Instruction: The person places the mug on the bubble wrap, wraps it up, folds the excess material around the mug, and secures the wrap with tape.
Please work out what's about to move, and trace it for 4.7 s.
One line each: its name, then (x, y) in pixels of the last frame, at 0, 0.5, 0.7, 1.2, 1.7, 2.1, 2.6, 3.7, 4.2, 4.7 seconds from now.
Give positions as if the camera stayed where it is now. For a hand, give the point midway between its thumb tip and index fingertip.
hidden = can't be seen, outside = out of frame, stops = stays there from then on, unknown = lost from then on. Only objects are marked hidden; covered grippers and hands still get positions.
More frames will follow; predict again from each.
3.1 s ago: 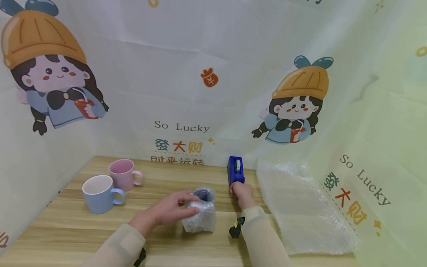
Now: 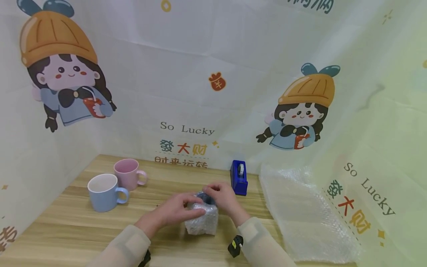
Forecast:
bubble-wrapped dark mug: (202, 215) (203, 216) (203, 215) (202, 215) (202, 211) (202, 210) (205, 192) (210, 170) stops
left hand: (201, 202) (201, 202) (201, 201) (191, 203) (181, 195) (187, 207) (195, 191) (201, 175) (198, 182) (185, 195)
right hand: (200, 186) (200, 188) (201, 188) (202, 188) (211, 194) (212, 202) (212, 187) (211, 171) (226, 182) (263, 200)

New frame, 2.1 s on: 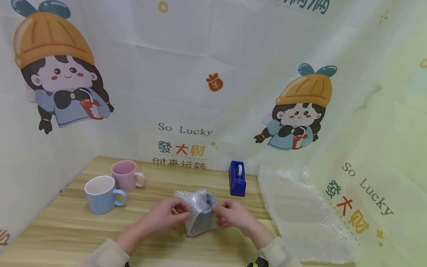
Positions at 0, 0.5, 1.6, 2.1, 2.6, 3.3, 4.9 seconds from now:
bubble-wrapped dark mug: (199, 211) (203, 193) (208, 171) stops
bubble wrap sheet: (306, 214) (306, 214) (306, 214) (306, 214) (306, 214) (305, 213) (200, 228)
left hand: (185, 208) (193, 192) (199, 176) (196, 183) (183, 196) (184, 204) (158, 228)
right hand: (210, 204) (210, 188) (209, 172) (224, 183) (262, 201) (269, 204) (200, 256)

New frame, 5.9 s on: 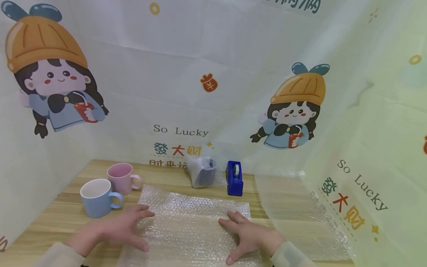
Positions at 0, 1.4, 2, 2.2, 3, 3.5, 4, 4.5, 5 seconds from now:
light blue mug: (97, 198) (98, 197) (162, 199) (187, 214) (196, 215) stops
left hand: (150, 222) (103, 187) (161, 190) (183, 203) (193, 204) (192, 197) (196, 204) stops

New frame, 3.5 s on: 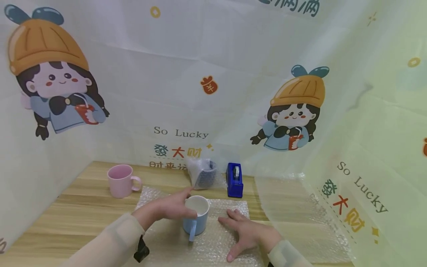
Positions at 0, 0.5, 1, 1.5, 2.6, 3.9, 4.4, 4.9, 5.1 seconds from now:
bubble wrap sheet: (193, 231) (193, 231) (193, 231) (194, 232) (188, 234) (184, 233) (189, 237) stops
left hand: (192, 198) (196, 206) (196, 207) (196, 206) (196, 206) (151, 198) (183, 197) (186, 206) (186, 208)

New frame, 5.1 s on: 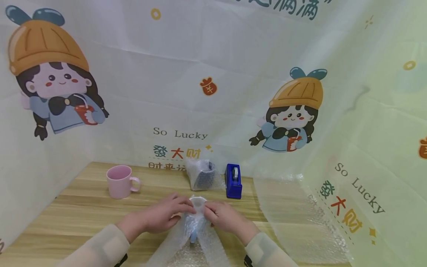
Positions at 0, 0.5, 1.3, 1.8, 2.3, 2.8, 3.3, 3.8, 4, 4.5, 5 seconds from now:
light blue mug: (196, 216) (196, 216) (199, 213) (201, 212) (201, 211) (201, 212) (201, 212) (201, 213) (200, 212) (201, 213) (201, 208)
bubble wrap sheet: (191, 236) (193, 236) (201, 235) (204, 233) (207, 233) (206, 233) (200, 234) (207, 233) (207, 233) (207, 233) (197, 225)
right hand: (201, 207) (200, 207) (203, 198) (203, 205) (204, 203) (203, 205) (197, 241) (197, 265) (196, 265) (194, 266) (191, 221)

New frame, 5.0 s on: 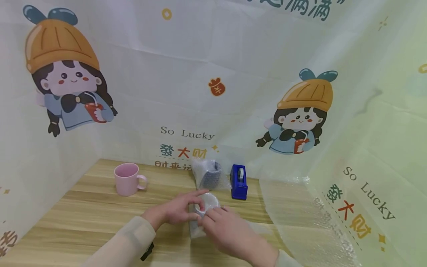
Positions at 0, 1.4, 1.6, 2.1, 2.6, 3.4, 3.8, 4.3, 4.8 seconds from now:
bubble wrap sheet: (203, 225) (205, 220) (206, 220) (209, 221) (212, 222) (204, 228) stops
left hand: (197, 210) (201, 198) (202, 202) (200, 206) (199, 202) (197, 194) (200, 200) stops
right hand: (197, 220) (206, 211) (205, 210) (208, 201) (213, 205) (204, 207) (204, 207) (204, 209) (201, 213)

